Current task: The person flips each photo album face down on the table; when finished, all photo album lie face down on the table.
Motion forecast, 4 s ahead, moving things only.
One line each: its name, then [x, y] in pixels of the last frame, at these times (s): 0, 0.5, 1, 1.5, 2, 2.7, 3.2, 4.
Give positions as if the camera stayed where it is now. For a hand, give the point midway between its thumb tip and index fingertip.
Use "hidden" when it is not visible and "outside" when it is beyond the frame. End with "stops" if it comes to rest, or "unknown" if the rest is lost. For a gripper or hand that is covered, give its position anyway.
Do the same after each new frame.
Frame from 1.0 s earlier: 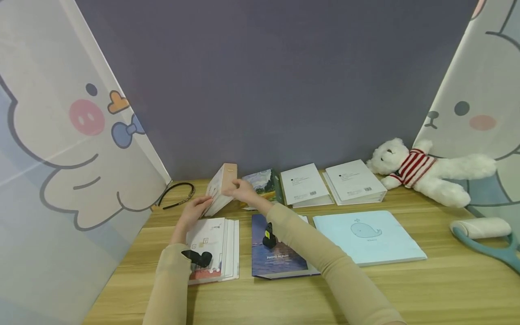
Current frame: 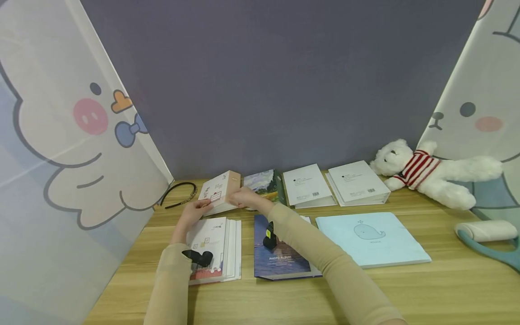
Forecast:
left hand: [207, 205] [206, 207] [206, 208] [206, 206] [209, 196] [272, 196] [307, 205] [326, 227]
right hand: [226, 197] [223, 205] [222, 204] [222, 202] [241, 184] [296, 184] [328, 198] [348, 236]

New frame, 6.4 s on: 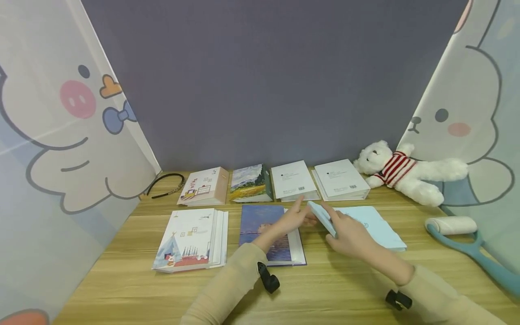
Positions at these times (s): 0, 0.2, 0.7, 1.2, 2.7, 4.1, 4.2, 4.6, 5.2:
light blue whale photo album: [357, 227] [358, 226] [351, 218] [340, 205] [347, 212] [348, 223] stops
left hand: [309, 200] [310, 199] [326, 213] [328, 215] [319, 227] [321, 225] [321, 225] [321, 224] [309, 222]
right hand: [328, 221] [330, 219] [340, 204] [343, 186] [386, 191] [382, 224] [382, 223] [383, 222] [352, 205]

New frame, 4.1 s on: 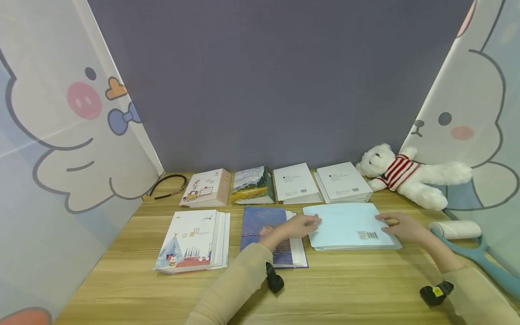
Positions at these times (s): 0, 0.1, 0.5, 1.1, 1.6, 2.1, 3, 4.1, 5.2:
dark blue sunset photo album: [273, 237] [273, 237] [273, 237] [273, 237] [273, 237] [273, 237] [269, 235] [255, 227] [252, 220]
left hand: [322, 227] [323, 227] [323, 227] [311, 224] [272, 214] [249, 218] [243, 227] [231, 208] [242, 204]
right hand: [385, 227] [385, 226] [385, 225] [354, 208] [310, 211] [286, 231] [280, 231] [261, 228] [256, 217]

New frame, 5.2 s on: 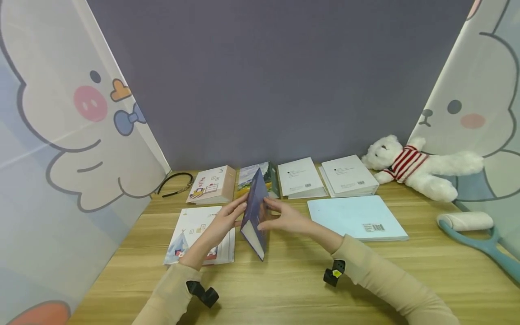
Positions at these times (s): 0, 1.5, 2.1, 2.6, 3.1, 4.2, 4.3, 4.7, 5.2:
dark blue sunset photo album: [256, 216] [257, 217] [272, 218] [270, 223] [275, 227] stops
left hand: [245, 200] [247, 203] [257, 214] [255, 223] [254, 226] [256, 226] [256, 225] [256, 225] [249, 224]
right hand: [259, 213] [264, 202] [272, 202] [279, 202] [287, 212] [287, 221] [287, 221] [287, 221] [281, 215]

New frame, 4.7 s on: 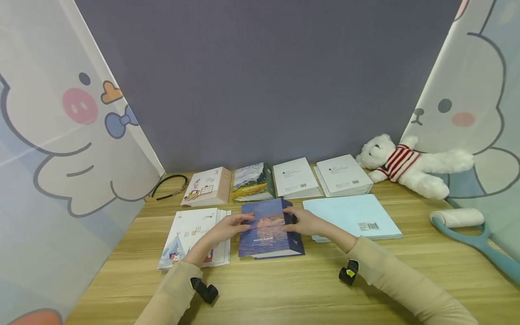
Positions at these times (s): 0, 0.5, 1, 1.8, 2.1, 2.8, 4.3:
white photo album with teepee illustration: [195, 237] [195, 237] [195, 237] [195, 237] [196, 238] [196, 238] [190, 220]
left hand: [252, 226] [245, 225] [219, 216] [170, 224] [169, 230] [170, 226] [168, 206]
right hand: [282, 221] [276, 216] [246, 213] [209, 231] [207, 239] [206, 242] [189, 228]

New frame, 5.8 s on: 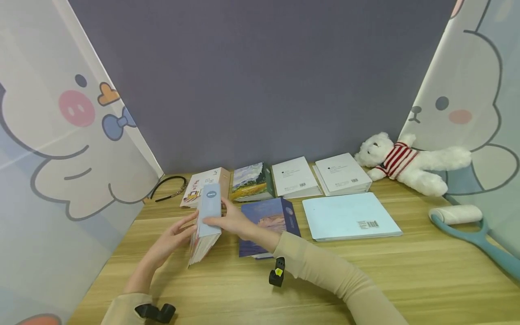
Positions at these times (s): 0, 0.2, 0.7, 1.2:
white photo album with teepee illustration: [206, 222] [205, 226] [205, 232] [204, 233]
left hand: [192, 224] [191, 228] [192, 235] [193, 237]
right hand: [204, 211] [211, 213] [219, 226] [217, 240]

